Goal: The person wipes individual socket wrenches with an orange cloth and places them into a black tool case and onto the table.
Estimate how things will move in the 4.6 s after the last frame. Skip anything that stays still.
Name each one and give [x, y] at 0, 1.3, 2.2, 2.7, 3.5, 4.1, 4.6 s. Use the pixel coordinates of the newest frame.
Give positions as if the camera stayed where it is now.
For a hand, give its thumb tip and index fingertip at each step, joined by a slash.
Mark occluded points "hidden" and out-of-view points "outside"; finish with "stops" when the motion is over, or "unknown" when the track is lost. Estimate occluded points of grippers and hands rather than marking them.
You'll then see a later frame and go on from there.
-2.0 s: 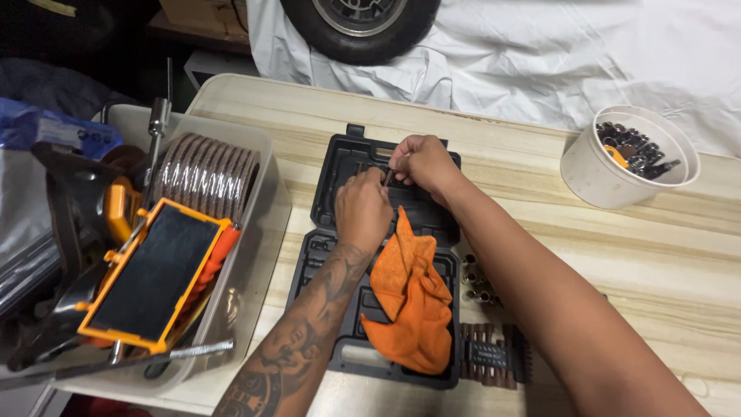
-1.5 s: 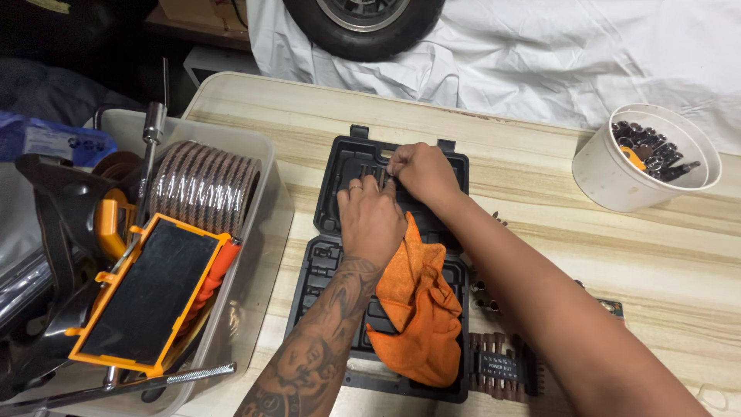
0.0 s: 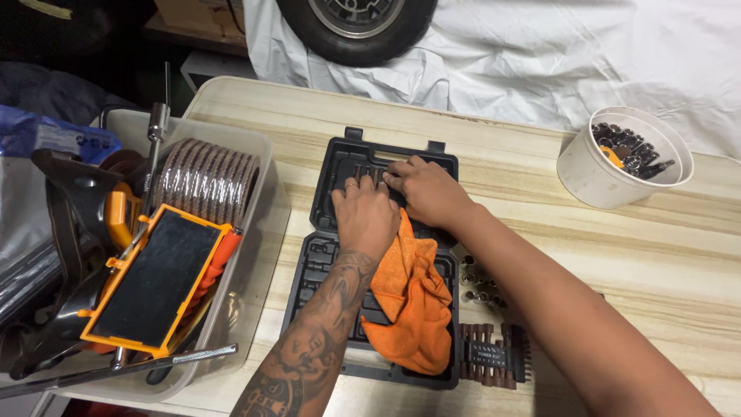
orange cloth: [412, 301] [412, 301] [412, 301] [401, 308] [409, 290] [405, 296] [395, 308]
long brown screwdriver bit: hidden [490, 219] [496, 206] [426, 209] [413, 237] [419, 236] [411, 243]
left hand: [391, 202]/[382, 189] [477, 226]/[477, 227] [482, 213]/[479, 212] [417, 220]/[420, 205] [407, 236]/[410, 235] [405, 234]/[410, 230] [404, 236]/[410, 229]
right hand: [403, 204]/[387, 179] [501, 216]/[494, 211] [505, 207]/[498, 208] [422, 294]/[430, 271] [431, 252]/[435, 236] [439, 247]/[439, 234] [416, 267]/[416, 251]

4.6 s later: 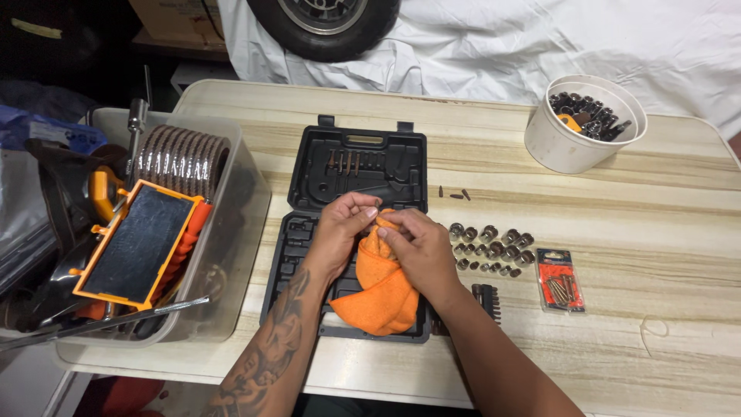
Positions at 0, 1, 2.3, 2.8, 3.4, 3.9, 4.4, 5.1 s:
orange cloth: [380, 284] [387, 281] [388, 270] [382, 272] [383, 276] [389, 264] [385, 275] [383, 287]
left hand: [374, 209]/[379, 203] [383, 217]/[385, 223] [372, 210]/[377, 208] [372, 206]/[377, 220] [379, 210]/[381, 224] [366, 201]/[372, 203] [385, 218]/[384, 228] [383, 215]/[384, 211]
right hand: [382, 233]/[383, 219] [392, 227]/[390, 216] [405, 212]/[406, 205] [390, 222]/[391, 211] [397, 221]/[399, 214] [407, 209]/[410, 199] [392, 220]/[390, 205] [380, 231]/[389, 215]

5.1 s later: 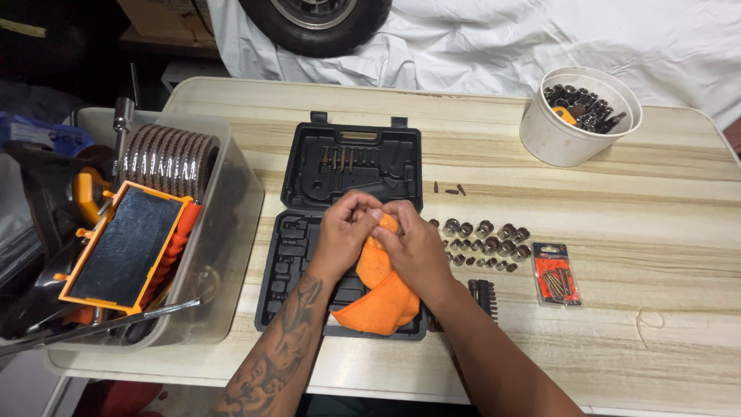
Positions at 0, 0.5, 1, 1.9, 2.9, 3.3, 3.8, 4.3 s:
long brown screwdriver bit: hidden [370, 202] [369, 180] [362, 154] [368, 154] [365, 154] [361, 160] [361, 160]
left hand: [378, 212]/[379, 208] [360, 195]/[361, 199] [360, 189]/[357, 187] [364, 166]/[358, 164] [362, 173]/[361, 153] [372, 170]/[361, 169] [433, 182]/[436, 182] [455, 200]/[455, 198]
right hand: [375, 228]/[384, 212] [387, 220]/[390, 212] [377, 187]/[380, 175] [385, 160]/[367, 150] [384, 166]/[367, 155] [383, 168]/[365, 153] [461, 180]/[464, 179] [471, 188]/[473, 191]

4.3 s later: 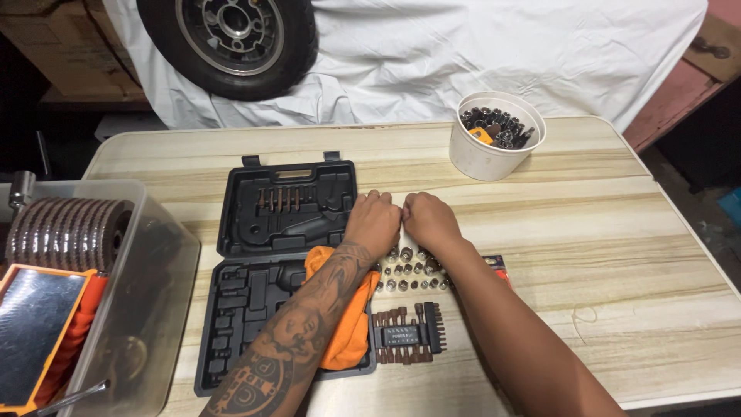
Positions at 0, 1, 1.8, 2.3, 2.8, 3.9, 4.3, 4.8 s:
orange cloth: [347, 319] [331, 304] [326, 270] [322, 278] [319, 273] [324, 286] [321, 296] [335, 303]
short dark screwdriver bit: [403, 210] [294, 246] hidden hidden hidden [299, 261] [293, 263] [284, 265]
left hand: [392, 224]/[392, 222] [295, 237]/[301, 231] [304, 259]/[308, 256] [303, 247]/[312, 250] [309, 258]/[323, 244] [313, 254]/[318, 254] [305, 244]/[314, 258] [297, 254]/[302, 251]
right hand: [406, 210]/[409, 213] [318, 282]/[320, 268] [319, 257]/[326, 255] [310, 266]/[322, 265] [313, 258]/[317, 252] [322, 254]/[325, 248] [319, 269]/[331, 263] [299, 260]/[304, 251]

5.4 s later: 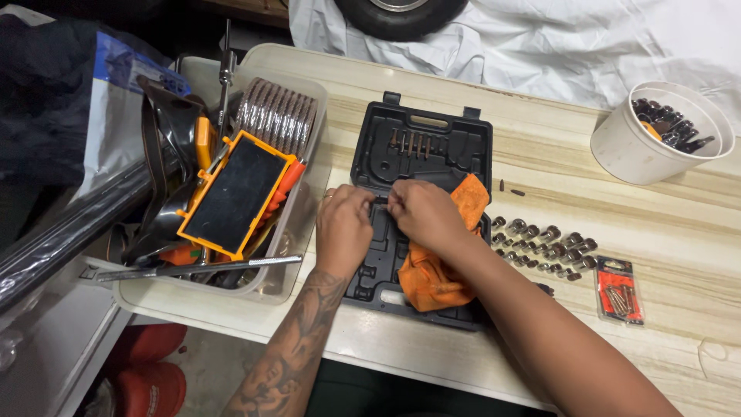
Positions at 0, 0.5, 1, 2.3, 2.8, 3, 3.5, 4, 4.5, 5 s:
short brown screwdriver bit: [518, 192] [518, 192] [517, 189] [435, 195] hidden hidden hidden hidden hidden hidden
left hand: [365, 202]/[371, 195] [371, 216]/[378, 210] [459, 201]/[456, 200] [436, 190]/[441, 184] [440, 191]/[443, 204] [447, 201]/[448, 212] [440, 194]/[444, 191] [447, 199]/[453, 190] [445, 193]/[445, 205] [445, 190]/[450, 201]
right hand: [395, 206]/[397, 205] [390, 200]/[394, 202] [515, 181]/[518, 184] [458, 207]/[466, 201] [453, 207]/[454, 190] [457, 205]/[461, 200] [463, 206]/[457, 194] [463, 202]/[462, 197] [458, 204]/[460, 195] [464, 202]/[466, 183]

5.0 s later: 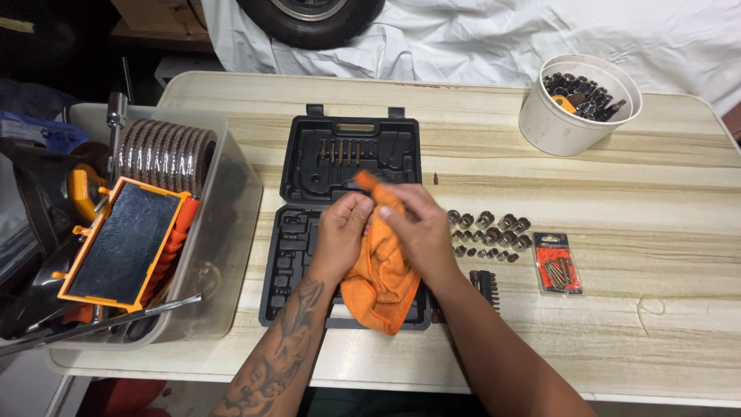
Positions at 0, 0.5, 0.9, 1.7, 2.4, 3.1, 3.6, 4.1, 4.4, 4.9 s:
short brown screwdriver bit: hidden [381, 206] hidden hidden [367, 208] [369, 157] [371, 145] [368, 147] [365, 150] hidden
left hand: [370, 201]/[377, 210] [375, 209]/[376, 208] [368, 204]/[371, 209] [365, 205]/[373, 210] [359, 199]/[359, 187] [356, 150]/[356, 149] [364, 154]/[360, 153] [360, 167]/[365, 158] [361, 166]/[366, 154] [364, 165]/[365, 162]
right hand: [384, 211]/[382, 192] [392, 203]/[390, 196] [380, 215]/[381, 203] [369, 224]/[370, 207] [376, 225]/[386, 201] [384, 154]/[380, 154] [374, 140]/[376, 145] [373, 141]/[372, 142] [388, 159]/[370, 150] [390, 168]/[383, 163]

